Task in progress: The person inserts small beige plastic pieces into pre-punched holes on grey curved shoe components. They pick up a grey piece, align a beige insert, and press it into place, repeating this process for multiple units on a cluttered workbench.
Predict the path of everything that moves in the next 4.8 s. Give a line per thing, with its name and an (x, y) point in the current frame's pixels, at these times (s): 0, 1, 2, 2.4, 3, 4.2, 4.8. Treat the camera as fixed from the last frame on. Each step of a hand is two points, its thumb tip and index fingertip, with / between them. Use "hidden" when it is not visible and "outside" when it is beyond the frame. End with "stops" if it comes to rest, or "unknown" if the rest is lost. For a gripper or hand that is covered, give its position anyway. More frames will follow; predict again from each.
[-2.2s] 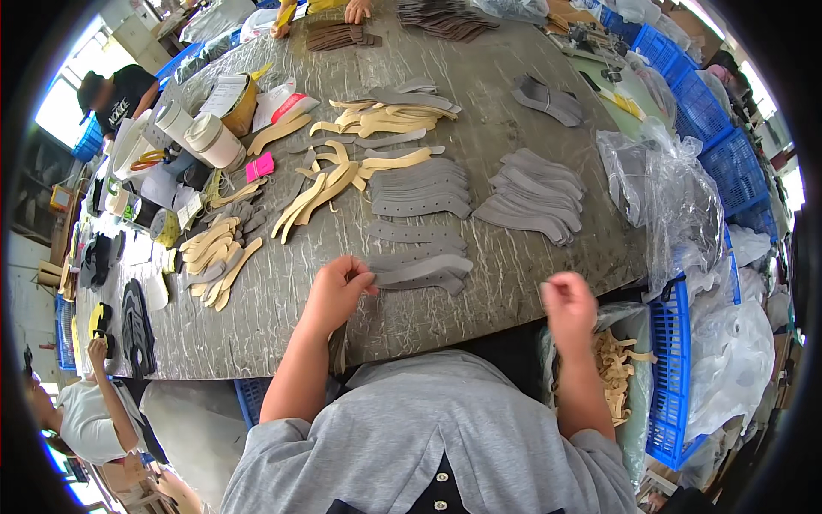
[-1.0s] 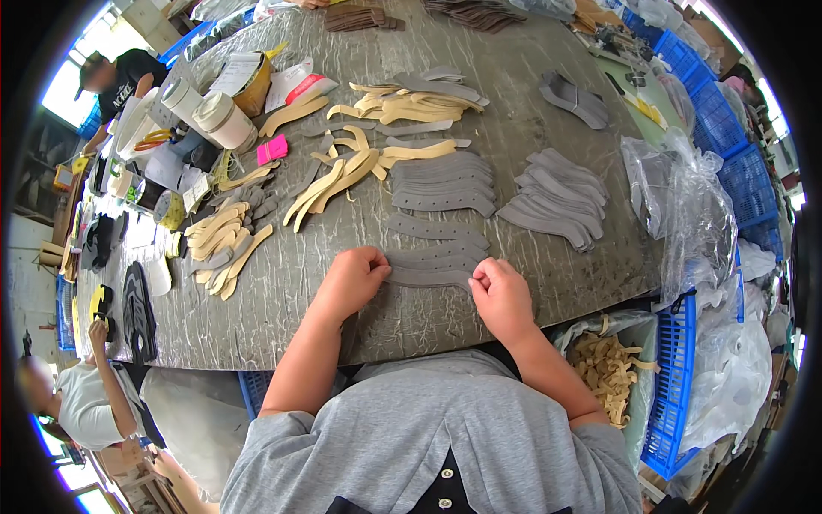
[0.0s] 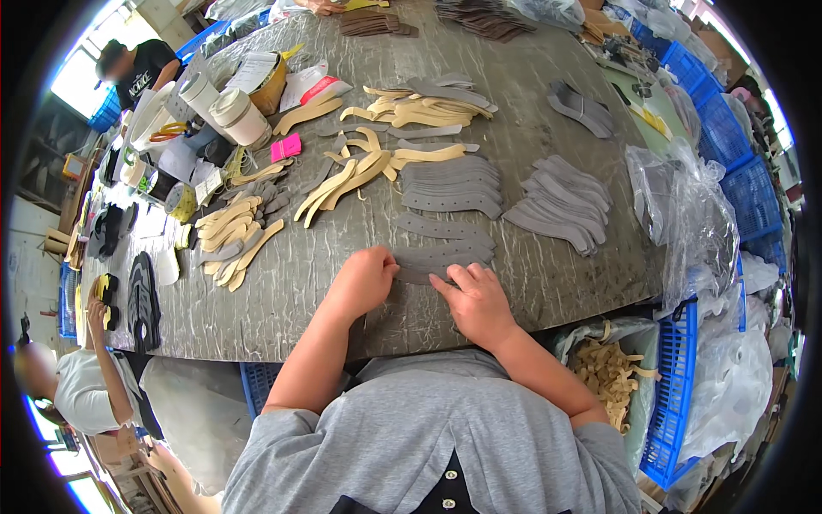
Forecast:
grey curved strip: (421, 276) (451, 278) (451, 278) (451, 278) hidden hidden hidden
grey curved strip: hidden (550, 217) (437, 315) (444, 256) (448, 321) (416, 299) (409, 310)
left hand: (393, 268)/(389, 267) (427, 270)/(421, 248) (437, 275)/(447, 249) (390, 265)/(388, 261) (419, 308)/(420, 300) (397, 311)/(403, 306) (387, 323)/(390, 317)
right hand: (452, 299)/(433, 280) (543, 222)/(540, 212) (458, 276)/(455, 277) (554, 234)/(561, 242) (439, 312)/(442, 300) (608, 341)/(611, 340) (477, 335)/(479, 331)

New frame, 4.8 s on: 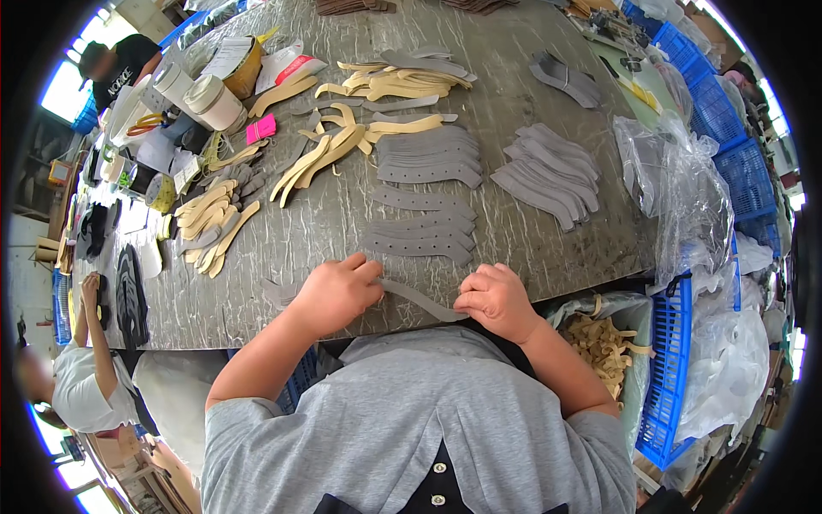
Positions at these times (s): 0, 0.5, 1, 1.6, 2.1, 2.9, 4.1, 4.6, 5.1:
left hand: (367, 300)/(369, 294) (365, 295)/(374, 287) (363, 293)/(373, 285) (358, 289)/(368, 282) (353, 286)/(362, 280) (352, 284)/(361, 280) (353, 288)/(360, 282) (353, 289)/(360, 282) (363, 276)/(362, 272)
right hand: (462, 310)/(463, 307) (476, 299)/(482, 296) (467, 310)/(463, 310) (459, 305)/(459, 304) (459, 298)/(464, 292) (450, 299)/(455, 296) (479, 292)/(483, 285) (475, 282)/(477, 281) (503, 269)/(515, 246)

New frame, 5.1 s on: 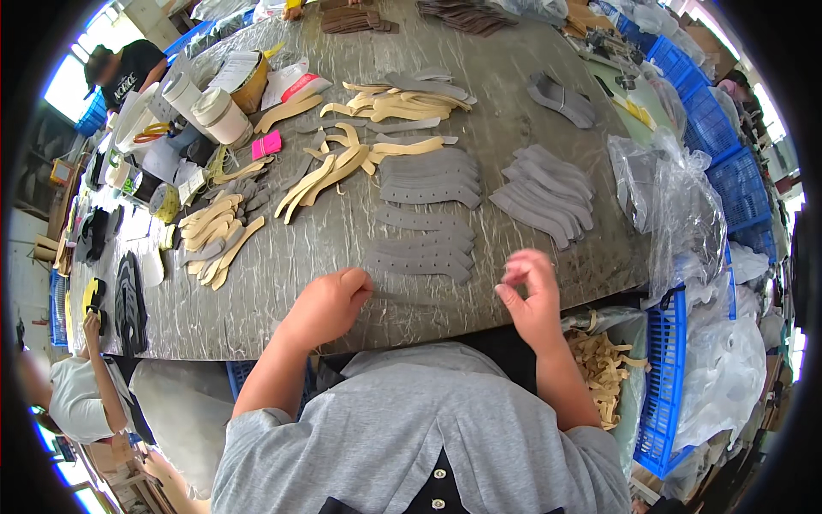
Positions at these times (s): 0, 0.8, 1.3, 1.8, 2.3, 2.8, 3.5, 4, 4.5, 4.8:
grey curved strip: (383, 296) (411, 266) (412, 265) (400, 253) (422, 253) hidden hidden hidden hidden hidden
grey curved strip: hidden hidden hidden hidden (515, 203) (407, 270) hidden hidden (415, 324) (422, 274)
left hand: (365, 293)/(364, 289) (375, 259)/(372, 256) (377, 258)/(372, 255) (375, 255)/(372, 251) (399, 252)/(394, 233) (430, 301)/(412, 233) (449, 347)/(451, 252) (450, 345)/(450, 251) (427, 282)/(437, 264) (400, 287)/(406, 280)
right hand: (501, 286)/(512, 264) (464, 271)/(472, 251) (463, 274)/(463, 261) (418, 278)/(398, 263) (511, 215)/(512, 204) (412, 295)/(408, 266) (419, 301)/(413, 299) (419, 302)/(415, 300) (443, 275)/(439, 278) (492, 245)/(491, 248)

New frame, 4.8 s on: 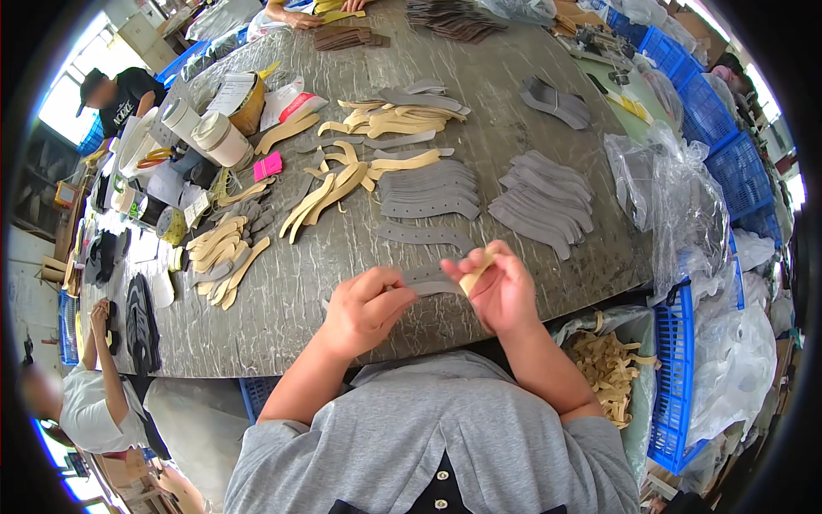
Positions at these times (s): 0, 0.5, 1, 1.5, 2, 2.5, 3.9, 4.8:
grey curved strip: hidden hidden hidden hidden hidden (528, 228) (441, 318) (428, 291)
beige backing paper strip: (475, 274) (544, 302) (497, 326) (484, 284) (500, 314) hidden hidden hidden
beige backing paper strip: hidden hidden hidden hidden hidden hidden (454, 333) (525, 321)
left hand: (404, 301)/(409, 294) (374, 302)/(370, 297) (381, 291)/(377, 289) (383, 290)/(378, 288) (385, 288)/(378, 285) (393, 290)/(387, 286) (426, 299)/(440, 278) (379, 295)/(374, 293)
right hand: (492, 256)/(491, 259) (532, 258)/(537, 253) (470, 280)/(476, 272) (470, 281)/(479, 269) (446, 305)/(419, 286) (469, 285)/(467, 270) (452, 283)/(433, 273) (502, 282)/(510, 273)

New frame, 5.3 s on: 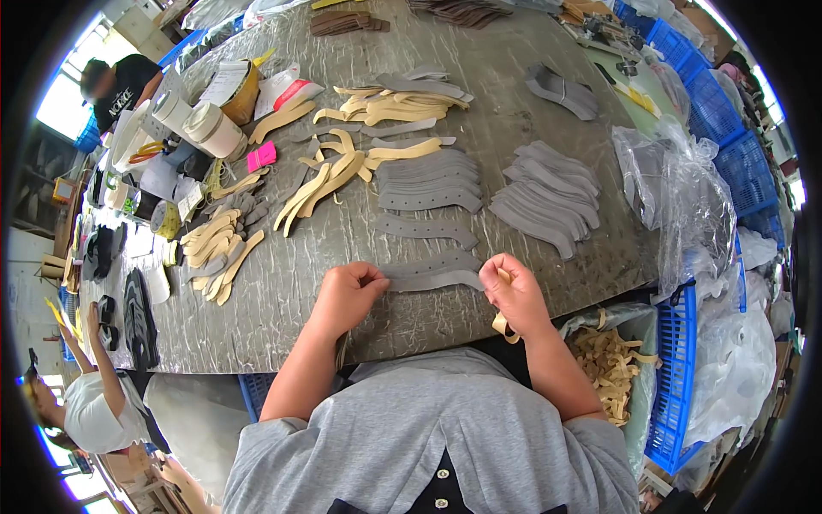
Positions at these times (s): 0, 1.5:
right hand: (476, 280)/(483, 277) (471, 281)/(466, 267)

